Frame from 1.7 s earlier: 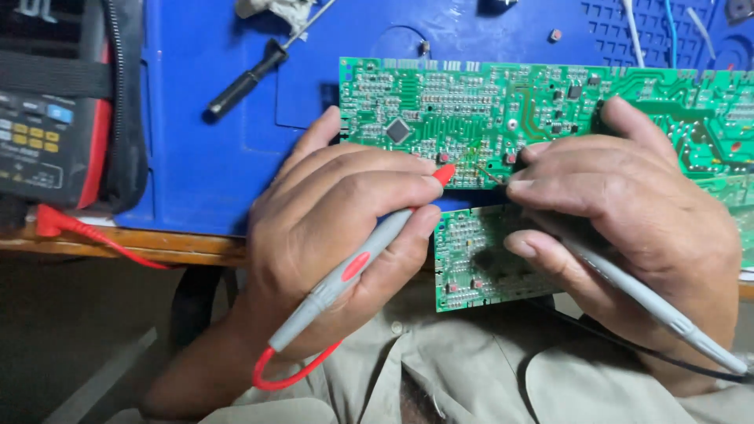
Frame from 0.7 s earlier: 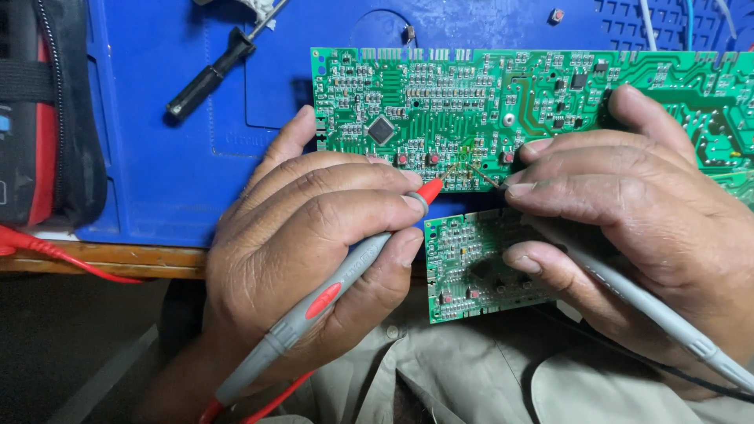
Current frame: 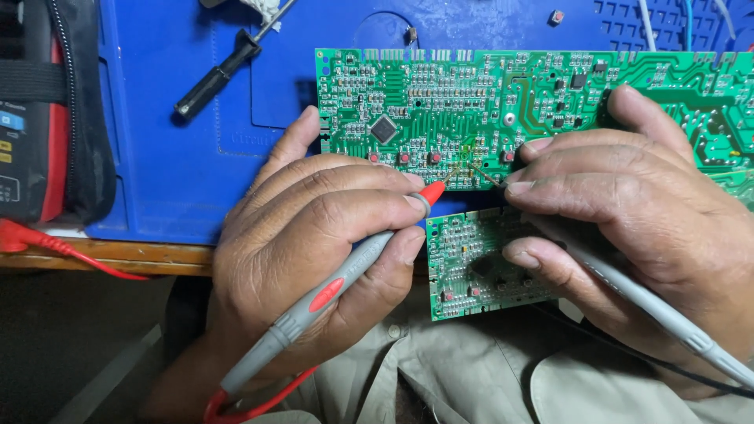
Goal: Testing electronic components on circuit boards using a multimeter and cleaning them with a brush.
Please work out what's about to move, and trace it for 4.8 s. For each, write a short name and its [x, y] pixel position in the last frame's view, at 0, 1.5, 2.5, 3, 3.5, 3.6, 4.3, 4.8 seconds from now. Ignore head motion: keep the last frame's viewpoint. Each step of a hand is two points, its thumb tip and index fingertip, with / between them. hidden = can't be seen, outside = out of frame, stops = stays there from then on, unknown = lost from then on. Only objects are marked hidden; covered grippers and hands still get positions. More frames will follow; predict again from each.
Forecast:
grey multimeter probe with red tip and lead: [326, 296] [371, 261] [331, 392] [453, 407] [438, 393] [437, 393] [441, 385] [466, 359]
grey multimeter probe with black tip and lead: [624, 284] [610, 214] outside [709, 393] [702, 391] [701, 389] [715, 377] [650, 287]
left hand: [419, 227]/[416, 213] [415, 233]/[401, 240] [438, 319]/[437, 289] [533, 347]/[522, 340] [515, 341]/[509, 337] [515, 341]/[508, 338] [519, 340]/[511, 332] [522, 349]/[519, 343]
right hand: [514, 252]/[521, 197] [551, 213]/[554, 164] [655, 300]/[683, 261] [606, 330]/[622, 311] [595, 330]/[608, 317] [593, 331]/[606, 317] [589, 313]/[596, 298] [593, 273]/[597, 252]

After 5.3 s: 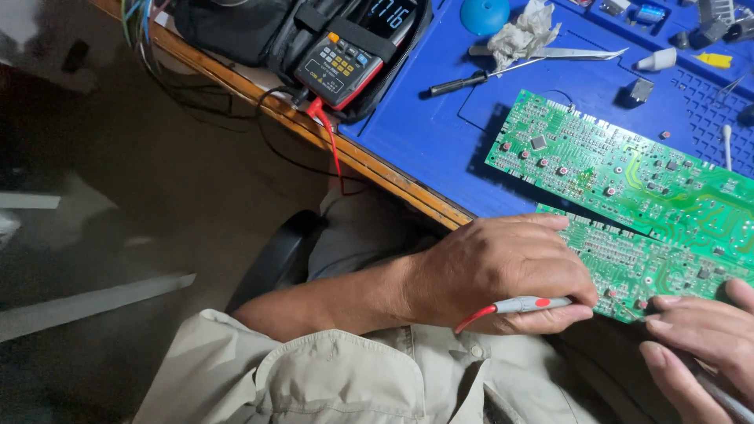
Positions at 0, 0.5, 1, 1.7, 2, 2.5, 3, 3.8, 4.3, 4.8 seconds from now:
grey multimeter probe with red tip and lead: [543, 303] [516, 297] [515, 304] [537, 304] [517, 289] [517, 285] [520, 290] [528, 288] [553, 276] [555, 273]
grey multimeter probe with black tip and lead: [710, 386] [753, 419] [748, 422] [719, 412] outside [747, 362] [635, 300] hidden hidden hidden
left hand: [587, 311]/[584, 304] [590, 303]/[584, 295] [589, 305]/[582, 300] [589, 311]/[588, 305] [585, 295]/[576, 293] [586, 291]/[579, 288] [589, 295]/[578, 290] [593, 292]/[582, 288] [596, 283]/[584, 290] [594, 283]/[582, 285]
right hand: [647, 348]/[657, 330] [639, 337]/[650, 331] [642, 338]/[647, 335] [664, 357]/[630, 304] [713, 354]/[737, 333] [703, 373]/outside [663, 321]/[649, 295] [680, 336]/[626, 291] [667, 307]/[632, 282] [673, 310]/[638, 279]

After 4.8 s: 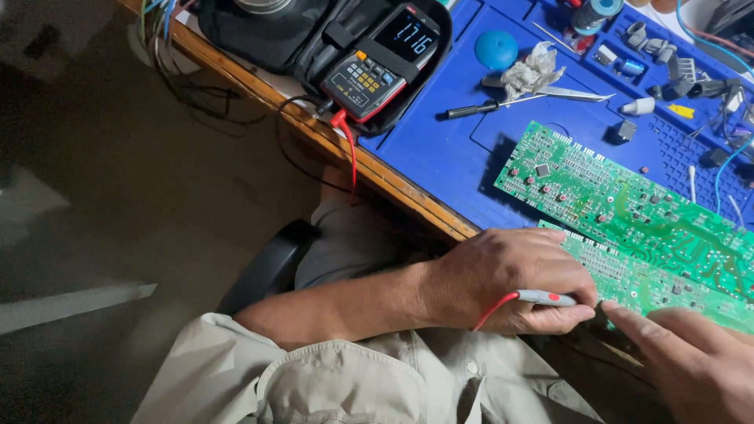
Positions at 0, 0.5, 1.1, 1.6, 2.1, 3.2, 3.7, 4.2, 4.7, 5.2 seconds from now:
grey multimeter probe with red tip and lead: [554, 298] [555, 298] [550, 298] [525, 311] [559, 343] [599, 352] [589, 351] [629, 342] [635, 341] [636, 341]
grey multimeter probe with black tip and lead: hidden hidden hidden [635, 337] [674, 335] [658, 337] hidden hidden hidden hidden
left hand: [589, 308]/[578, 309] [590, 307]/[579, 310] [586, 306]/[577, 307] [588, 321]/[585, 316] [618, 343]/[616, 336] [654, 365]/[648, 340] [638, 364]/[644, 340] [651, 362]/[655, 340] stops
right hand: [641, 335]/[612, 306] [649, 335]/[613, 304] [639, 340]/[607, 304] [672, 362]/[653, 338] [700, 360]/[686, 332] [685, 351]/[671, 340] [670, 354]/[651, 329] [675, 371]/[662, 333] [679, 364]/[671, 330] [684, 371]/[673, 331]

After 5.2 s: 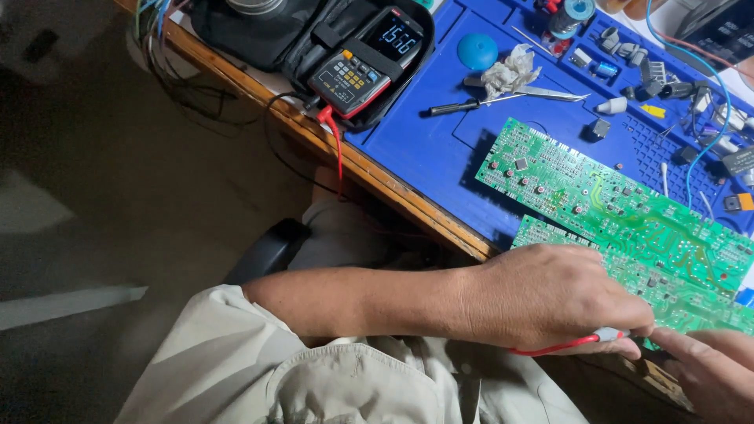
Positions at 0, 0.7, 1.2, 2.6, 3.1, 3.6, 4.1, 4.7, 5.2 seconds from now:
grey multimeter probe with red tip and lead: [615, 334] [614, 335] [616, 335] [614, 335] [614, 337] [553, 315] [532, 256] [537, 257] [539, 256]
grey multimeter probe with black tip and lead: hidden hidden hidden hidden hidden hidden [622, 253] [614, 254] [606, 259]
left hand: [633, 354]/[631, 332] [634, 355]/[633, 333] [634, 355]/[632, 334] [634, 356]/[625, 329] [634, 357]/[631, 332] [612, 329]/[623, 296] [591, 264]/[585, 241] stops
right hand: [668, 371]/[657, 331] [671, 366]/[660, 324] [669, 363]/[661, 326] [658, 370]/[652, 333] [667, 370]/[653, 333] [706, 353]/[696, 314] [637, 275]/[634, 256] [631, 274]/[622, 259] [625, 275]/[615, 263]

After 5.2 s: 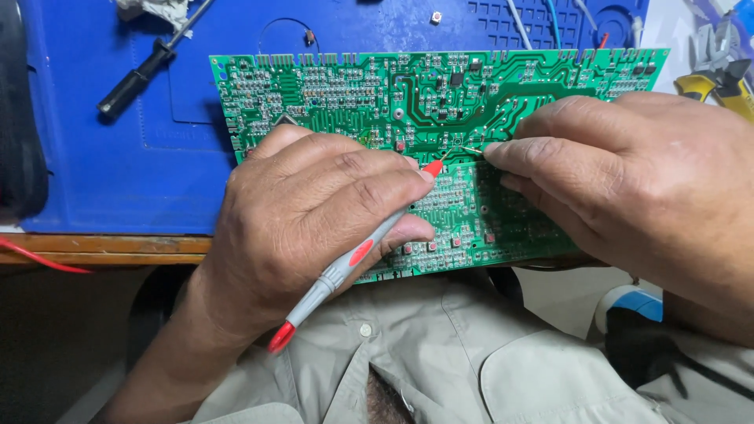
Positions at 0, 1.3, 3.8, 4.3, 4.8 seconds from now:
grey multimeter probe with red tip and lead: [360, 252] [401, 219] [292, 299] [301, 305] [306, 317]
grey multimeter probe with black tip and lead: [477, 152] [513, 131] hidden hidden hidden
left hand: [437, 224]/[419, 183] [445, 221]/[432, 182] [391, 249]/[365, 191] [407, 254]/[381, 200] [407, 264]/[381, 209]
right hand: [506, 165]/[490, 151] [540, 153]/[521, 126] unknown

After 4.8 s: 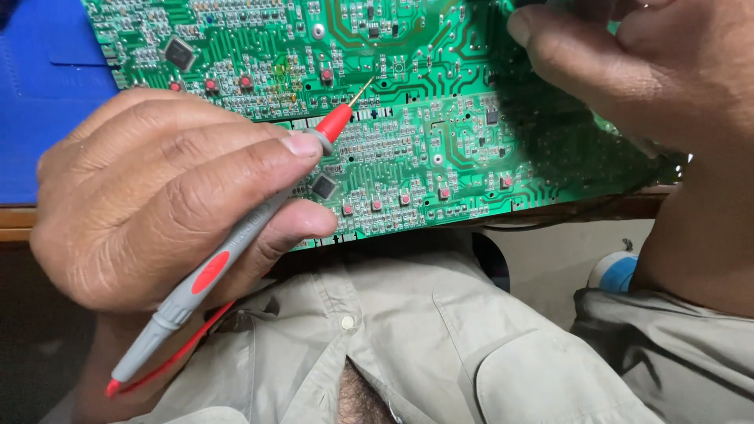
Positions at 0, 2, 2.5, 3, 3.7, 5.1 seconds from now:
grey multimeter probe with red tip and lead: [213, 270] [228, 282] [234, 273] [234, 285] [297, 274] [287, 257]
grey multimeter probe with black tip and lead: hidden hidden hidden [614, 340] [592, 337] [546, 325]
left hand: [336, 212]/[305, 151] [340, 211]/[323, 159] [333, 198]/[317, 152] [333, 250]/[346, 200] [390, 289]/[386, 237] [385, 280]/[381, 232]

